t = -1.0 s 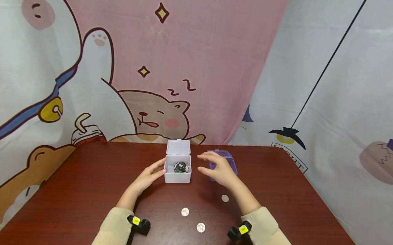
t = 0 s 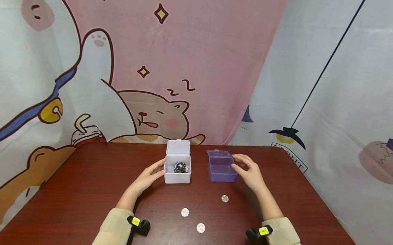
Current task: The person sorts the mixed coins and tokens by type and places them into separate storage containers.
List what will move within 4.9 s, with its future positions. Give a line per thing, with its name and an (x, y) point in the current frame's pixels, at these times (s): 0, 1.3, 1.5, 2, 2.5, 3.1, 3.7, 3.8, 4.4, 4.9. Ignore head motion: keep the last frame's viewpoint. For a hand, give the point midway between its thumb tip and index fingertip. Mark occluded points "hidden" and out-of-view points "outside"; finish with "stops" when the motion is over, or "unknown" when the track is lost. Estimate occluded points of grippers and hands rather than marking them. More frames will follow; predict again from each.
left hand: (170, 166) (170, 166) (170, 166) (170, 165) (164, 159) (168, 159) (178, 183) (179, 187) (187, 208) (189, 213)

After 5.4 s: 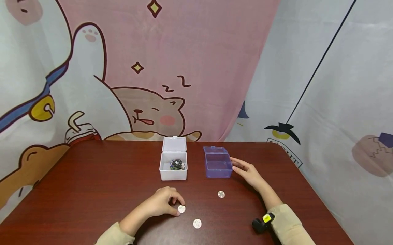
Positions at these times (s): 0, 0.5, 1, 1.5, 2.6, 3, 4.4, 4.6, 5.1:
silver coin: (182, 209) (181, 209) (179, 211) (184, 207) (207, 189) (210, 182) (215, 159) stops
left hand: (186, 212) (185, 212) (184, 211) (187, 206) (209, 189) (212, 182) (217, 159) stops

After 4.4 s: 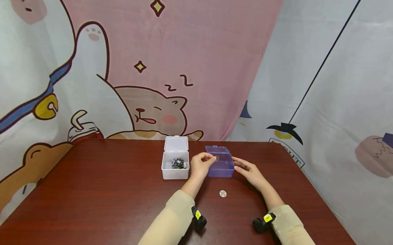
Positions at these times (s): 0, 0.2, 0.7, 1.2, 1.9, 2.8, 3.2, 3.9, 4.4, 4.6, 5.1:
silver coin: (217, 159) (216, 157) (215, 157) (214, 161) (213, 167) stops
left hand: (219, 158) (218, 157) (218, 157) (218, 157) (218, 160) (227, 180) (228, 188) (229, 194) stops

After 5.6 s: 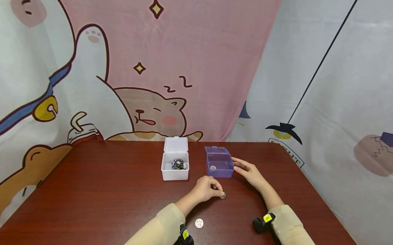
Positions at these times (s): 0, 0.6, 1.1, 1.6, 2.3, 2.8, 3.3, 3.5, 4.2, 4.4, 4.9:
silver coin: (223, 195) (220, 188) (216, 177) (215, 170) (214, 161) (215, 159) (214, 159) (214, 159) hidden hidden hidden
left hand: (228, 194) (224, 187) (219, 177) (217, 169) (217, 160) (217, 159) (217, 158) (217, 158) (219, 158) (220, 159) (221, 161)

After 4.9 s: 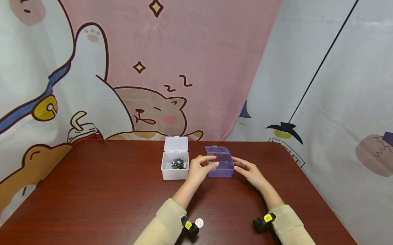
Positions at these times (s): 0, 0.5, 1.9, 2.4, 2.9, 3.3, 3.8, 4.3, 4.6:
silver coin: (199, 223) (199, 223) (199, 223) (199, 223) (199, 223) (199, 222) (198, 221) (201, 219) (205, 213)
left hand: (221, 161) (220, 169) (214, 206) (209, 219) (206, 224) (206, 225) (204, 224) (206, 217) (208, 211)

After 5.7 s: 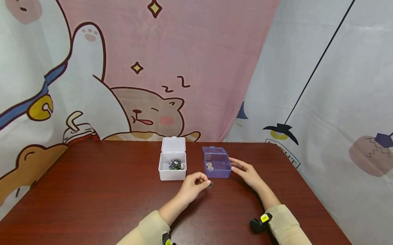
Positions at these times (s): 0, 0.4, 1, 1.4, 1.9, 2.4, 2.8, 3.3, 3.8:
silver coin: (210, 184) (212, 177) (211, 167) (211, 162) (211, 159) (213, 158) (213, 159) (212, 162) (211, 166)
left hand: (213, 184) (214, 176) (213, 166) (214, 162) (215, 157) stops

